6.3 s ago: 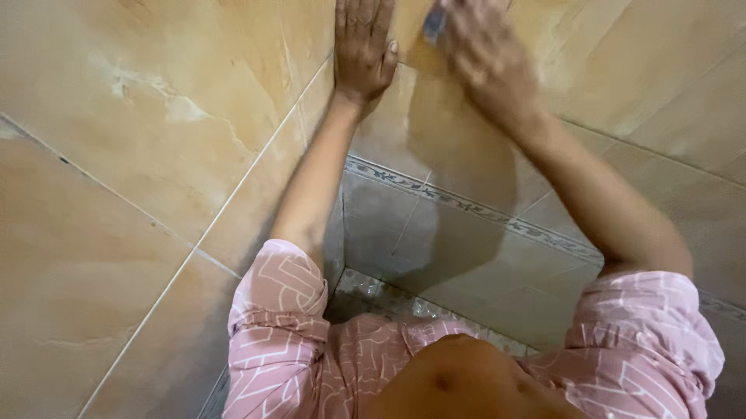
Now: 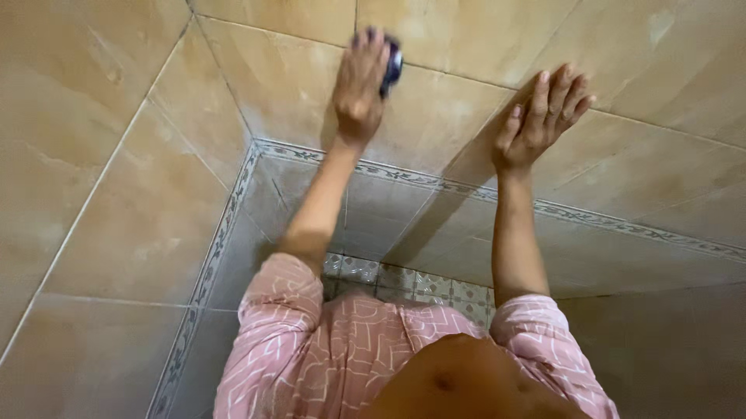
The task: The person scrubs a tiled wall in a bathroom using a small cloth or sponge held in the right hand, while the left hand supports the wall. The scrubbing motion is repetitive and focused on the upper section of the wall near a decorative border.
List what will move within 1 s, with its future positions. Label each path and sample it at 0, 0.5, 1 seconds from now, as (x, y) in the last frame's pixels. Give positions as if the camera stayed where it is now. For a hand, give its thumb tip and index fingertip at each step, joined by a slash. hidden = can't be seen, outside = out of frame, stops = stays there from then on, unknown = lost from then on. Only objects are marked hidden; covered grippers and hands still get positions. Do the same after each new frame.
small dark blue scrub brush: (385, 62) (390, 70) (395, 77)
right hand: (524, 107)/(545, 73) (604, 102)/(656, 74) (604, 102)/(652, 71)

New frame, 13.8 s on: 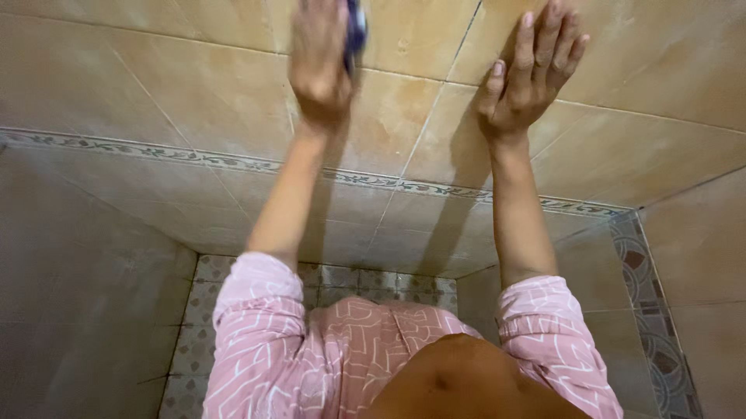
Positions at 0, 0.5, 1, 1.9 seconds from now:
small dark blue scrub brush: (351, 29) (372, 36) (387, 41) (419, 50)
left hand: (352, 36)/(342, 11) (370, 48)/(363, 19) unknown
right hand: (508, 61)/(529, 14) (504, 61)/(527, 18) (506, 64)/(527, 19) (412, 77)/(401, 50)

